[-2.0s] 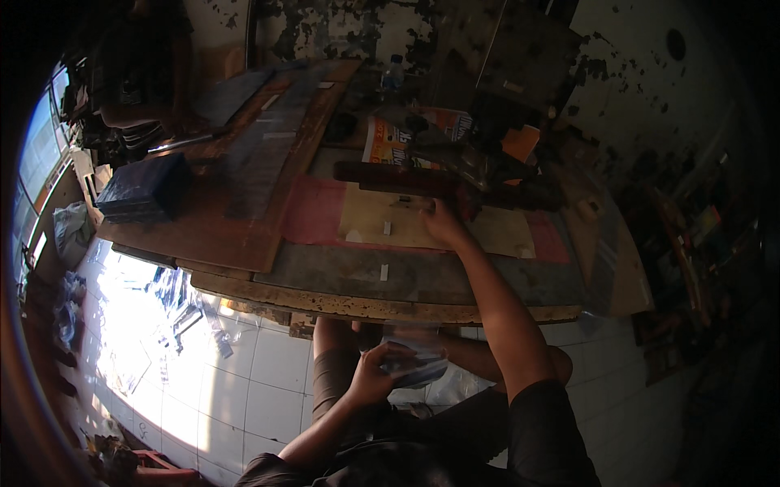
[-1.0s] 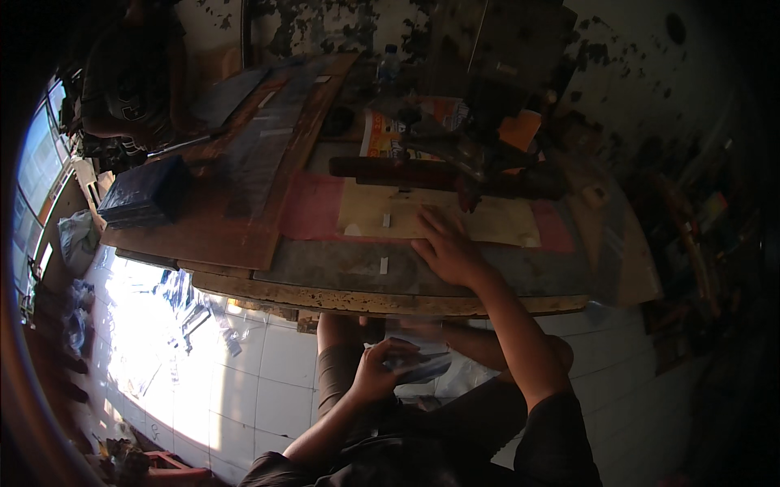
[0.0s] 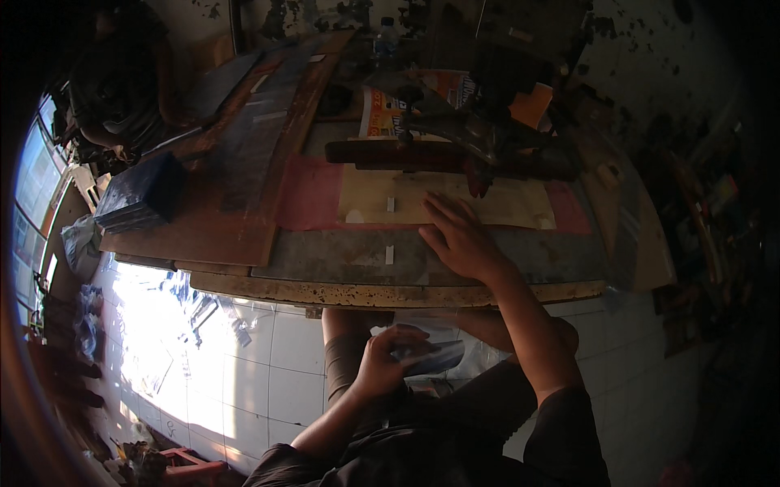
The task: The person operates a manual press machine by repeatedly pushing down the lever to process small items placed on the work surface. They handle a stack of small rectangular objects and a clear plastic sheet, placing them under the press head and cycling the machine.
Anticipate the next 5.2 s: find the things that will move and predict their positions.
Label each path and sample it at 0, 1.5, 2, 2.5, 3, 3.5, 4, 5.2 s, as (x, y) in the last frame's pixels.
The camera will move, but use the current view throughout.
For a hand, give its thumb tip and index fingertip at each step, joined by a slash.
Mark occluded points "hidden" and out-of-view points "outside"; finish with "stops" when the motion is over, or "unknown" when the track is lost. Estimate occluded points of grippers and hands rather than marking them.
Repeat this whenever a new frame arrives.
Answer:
stack of clear plastic sleeves: (430, 357) (430, 358) (424, 352) (424, 354) (424, 355) (424, 354) (428, 356) (448, 370)
clear plastic sheet: (417, 195) hidden hidden hidden hidden hidden hidden (511, 203)
left hand: (423, 357)/(421, 338) (421, 358)/(419, 341) (417, 355)/(413, 339) (418, 358)/(409, 342) (415, 360)/(412, 340) (415, 361)/(413, 341) (417, 363)/(414, 341) (446, 379)/(445, 360)

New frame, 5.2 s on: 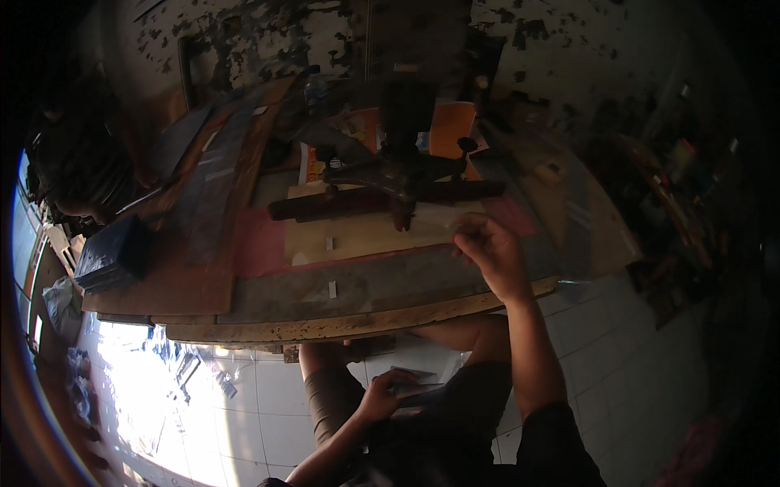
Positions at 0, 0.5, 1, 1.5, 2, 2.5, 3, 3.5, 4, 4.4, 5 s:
stack of clear plastic sleeves: (418, 390) (415, 387) (417, 380) (417, 383) (419, 385) (423, 384) (421, 381) (408, 374) (398, 361) (399, 369) (405, 382)
clear plastic sheet: (433, 223) (446, 194) (446, 189) (446, 189) (434, 176) (441, 172) (442, 173) (411, 346) (403, 397) (403, 405) hidden
left hand: (418, 398)/(413, 380) (415, 387)/(411, 372) (414, 378)/(411, 362) (411, 381)/(409, 361) (412, 384)/(411, 362) (416, 383)/(416, 360) (414, 380)/(412, 358) (408, 374)/(401, 354) (388, 366)/(388, 353) (388, 370)/(383, 356) (396, 384)/(397, 373)
right hand: (458, 237)/(455, 225) (478, 196)/(479, 193) (488, 193)/(492, 187) (487, 186)/(487, 181) (471, 164)/(474, 162) (476, 139)/(478, 141) (479, 146)/(479, 148) (462, 385)/(456, 379) (424, 422)/(424, 418) (426, 415)/(423, 410) (506, 169)/(501, 165)

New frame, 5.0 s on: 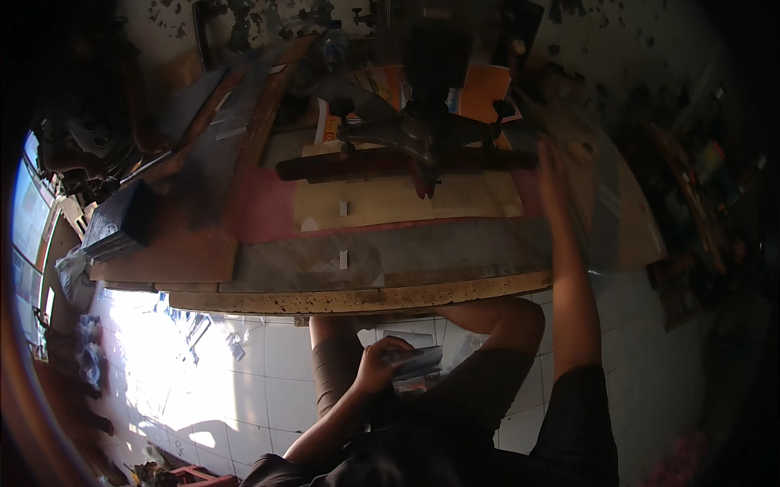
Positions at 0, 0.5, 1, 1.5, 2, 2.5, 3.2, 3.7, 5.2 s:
stack of clear plastic sleeves: (414, 360) (412, 361) (410, 361) (409, 363) (407, 364) (407, 361) (405, 363) (400, 369) (411, 412)
left hand: (406, 361)/(408, 350) (402, 364)/(406, 353) (400, 365)/(404, 353) (401, 366)/(405, 355) (399, 367)/(402, 355) (399, 364)/(403, 353) (398, 366)/(400, 355) (394, 372)/(393, 363) (411, 412)/(425, 395)
right hand: (543, 143)/(536, 138) (525, 151)/(524, 155) (527, 150)/(524, 155) (534, 157)/(527, 152) (524, 164)/(516, 160) (524, 161)/(522, 156) (527, 160)/(522, 154) (544, 200)/(541, 193) (525, 259)/(546, 236)

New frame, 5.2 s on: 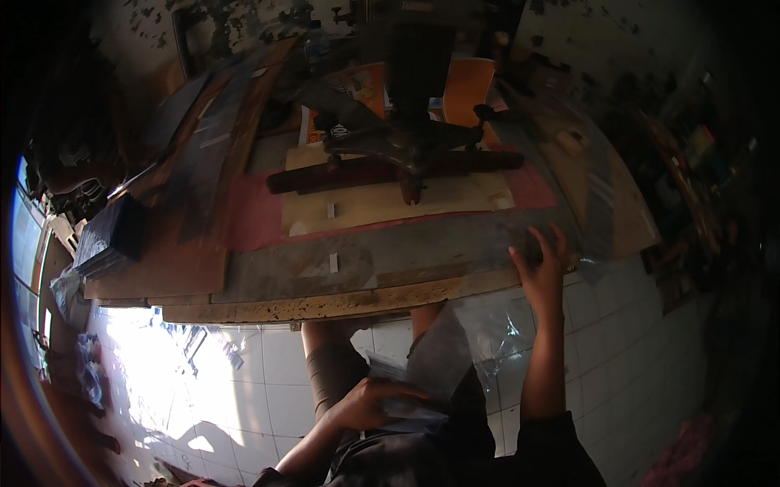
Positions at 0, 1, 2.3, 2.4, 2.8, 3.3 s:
stack of clear plastic sleeves: (412, 412) (407, 402) (403, 373) (402, 365) (394, 341) (398, 357)
clear plastic sheet: (439, 356) (436, 347) (428, 439) (429, 442) (437, 460) (367, 209)
left hand: (412, 411)/(425, 394) (399, 408)/(400, 354) (396, 377)/(392, 351) (395, 370)/(390, 344) (391, 343)/(377, 325) (388, 358)/(388, 346)
right hand: (517, 251)/(537, 227) (466, 335)/(468, 319) (486, 462)/(478, 462) (493, 470)/(482, 468) (505, 481)/(492, 482) (403, 207)/(424, 160)

